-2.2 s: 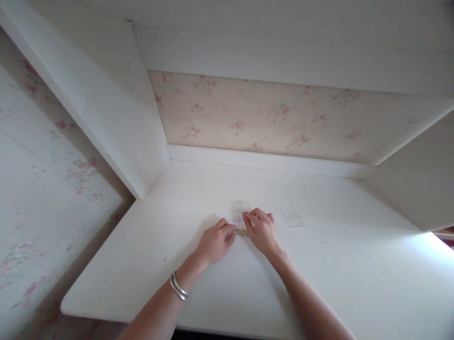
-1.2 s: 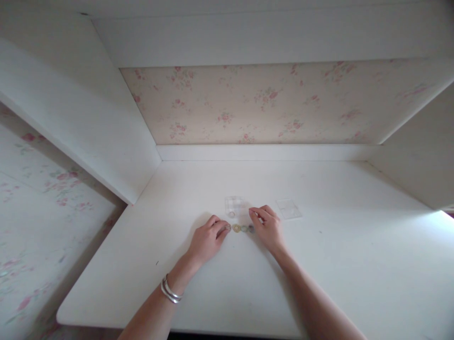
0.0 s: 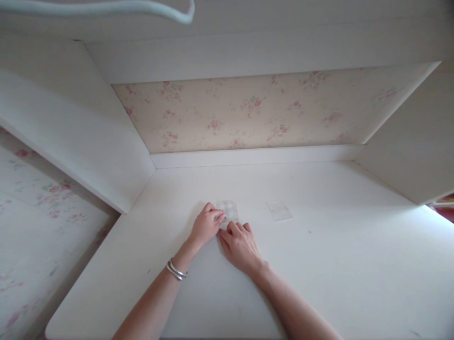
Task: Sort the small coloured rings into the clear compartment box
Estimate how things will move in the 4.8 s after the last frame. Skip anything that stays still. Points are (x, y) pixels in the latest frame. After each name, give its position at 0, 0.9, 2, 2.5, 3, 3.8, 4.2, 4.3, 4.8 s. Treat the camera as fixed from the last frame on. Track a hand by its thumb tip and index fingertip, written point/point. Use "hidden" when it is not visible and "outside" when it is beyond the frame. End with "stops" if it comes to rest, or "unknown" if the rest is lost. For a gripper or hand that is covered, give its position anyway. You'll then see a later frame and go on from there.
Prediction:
left hand: (223, 215)/(225, 213) (216, 237)/(218, 230) (215, 237)/(217, 241) (212, 223)/(215, 224) (223, 214)/(226, 217) (216, 229)/(220, 231) (220, 234)/(225, 235) (222, 236)/(227, 235) (226, 238)/(230, 235)
right hand: (222, 236)/(222, 237) (225, 230)/(222, 231) (224, 226)/(223, 227) (223, 232)/(221, 234) (230, 244)/(227, 246) (224, 216)/(223, 218) (246, 211)/(245, 213) (249, 212)/(247, 213) (240, 219)/(235, 215)

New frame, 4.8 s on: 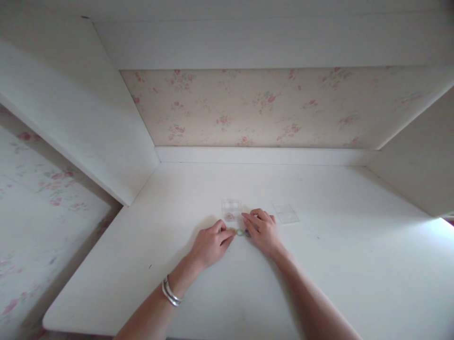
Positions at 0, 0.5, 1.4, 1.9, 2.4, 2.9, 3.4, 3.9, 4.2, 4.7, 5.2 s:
left hand: (232, 237)/(235, 235) (230, 235)/(234, 234) (232, 221)/(234, 219) (221, 218)/(224, 215) (219, 224)/(222, 222) (221, 225)/(223, 224) (221, 225)/(223, 224) (221, 226)/(225, 226) (225, 230)/(229, 230) (232, 234)/(236, 235) (237, 228)/(240, 229)
right hand: (247, 219)/(242, 214) (245, 222)/(241, 218) (241, 236)/(237, 239) (236, 238)/(234, 239) (234, 233)/(231, 236) (234, 233)/(233, 237) (237, 230)/(233, 231) (244, 214)/(241, 215) (248, 215)/(246, 216) (250, 215)/(247, 216) (254, 213)/(250, 214)

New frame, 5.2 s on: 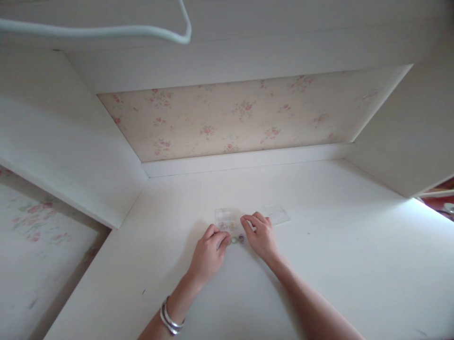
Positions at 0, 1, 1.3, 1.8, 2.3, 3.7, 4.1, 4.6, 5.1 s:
small yellow ring: hidden hidden hidden (227, 242) hidden (232, 225) stops
left hand: (229, 237)/(232, 237) (212, 231)/(216, 231) (212, 233)/(216, 233) (221, 245)/(227, 245) (222, 249)/(225, 251) (234, 244)/(237, 245) (234, 245)/(237, 246) (220, 222)/(223, 222) (211, 216)/(215, 215)
right hand: (244, 219)/(241, 221) (229, 245)/(229, 247) (227, 243)/(227, 247) (234, 225)/(232, 224) (240, 221)/(238, 221) (246, 219)/(242, 220) (245, 220)/(242, 221) (236, 242)/(235, 246) (237, 244)/(239, 251)

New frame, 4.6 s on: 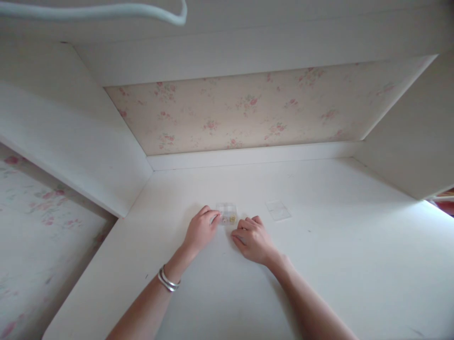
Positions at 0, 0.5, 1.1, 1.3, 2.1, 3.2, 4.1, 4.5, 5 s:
small green ring: (234, 235) (234, 235) (234, 235) (234, 235) (234, 235) (223, 207) stops
left hand: (220, 215)/(223, 216) (212, 209)/(215, 209) (209, 226)/(214, 226) (209, 227)/(213, 227) (226, 239)/(230, 236) (220, 206)/(222, 208) (220, 230)/(223, 233) (220, 232)/(223, 236) (218, 234)/(221, 237)
right hand: (235, 235)/(234, 239) (236, 237)/(237, 243) (228, 221)/(226, 223) (224, 211)/(222, 213) (247, 213)/(245, 215) (245, 229)/(243, 234) (242, 234)/(241, 238) (243, 234)/(242, 241) (239, 235)/(240, 242)

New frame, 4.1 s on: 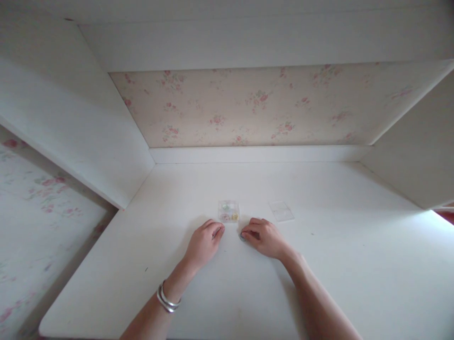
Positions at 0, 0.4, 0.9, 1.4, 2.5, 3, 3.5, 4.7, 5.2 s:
small blue-grey ring: (241, 235) (242, 235) (240, 236) (239, 236) (244, 233) (235, 205) (230, 208) hidden hidden
left hand: (223, 228)/(226, 231) (223, 230)/(225, 234) (221, 231)/(224, 235) (218, 230)/(221, 234) (219, 230)/(222, 235) (218, 232)/(222, 235) (219, 232)/(223, 235) (241, 226)/(242, 228) (237, 205)/(237, 207)
right hand: (245, 234)/(243, 237) (246, 233)/(244, 240) (242, 234)/(243, 241) (243, 238)/(241, 242) (246, 232)/(245, 238) (240, 207)/(237, 208) (248, 212)/(246, 213) (252, 232)/(248, 233) (251, 239)/(246, 241)

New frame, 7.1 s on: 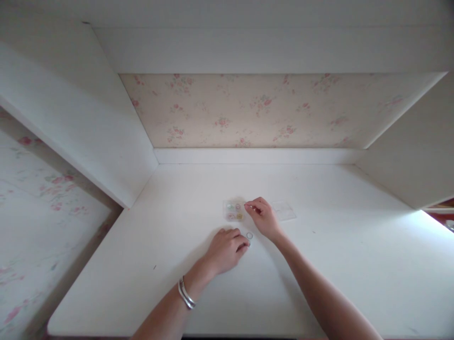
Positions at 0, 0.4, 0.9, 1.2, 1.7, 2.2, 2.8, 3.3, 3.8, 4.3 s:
small dark blue-grey ring: (248, 244) (248, 244) (248, 244) (248, 244) (248, 244) (248, 244) hidden hidden (241, 209) (242, 206)
small blue-grey ring: (249, 236) (249, 236) (249, 236) (250, 234) (252, 233) (250, 233) (240, 204) hidden hidden hidden
left hand: (247, 246)/(248, 247) (246, 246)/(246, 249) (244, 237)/(245, 239) (242, 214)/(242, 216) (236, 201)/(238, 202) (247, 243)/(248, 241) (244, 246)/(245, 252) (244, 246)/(245, 250) (242, 209)/(243, 213) (227, 202)/(228, 204)
right hand: (247, 206)/(244, 207) (243, 203)/(241, 204) (253, 236)/(249, 235) (255, 234)/(251, 237) (258, 235)/(254, 238) (255, 233)/(252, 237) (243, 205)/(239, 207) (258, 217)/(255, 220) (260, 221)/(256, 223) (267, 217)/(262, 218)

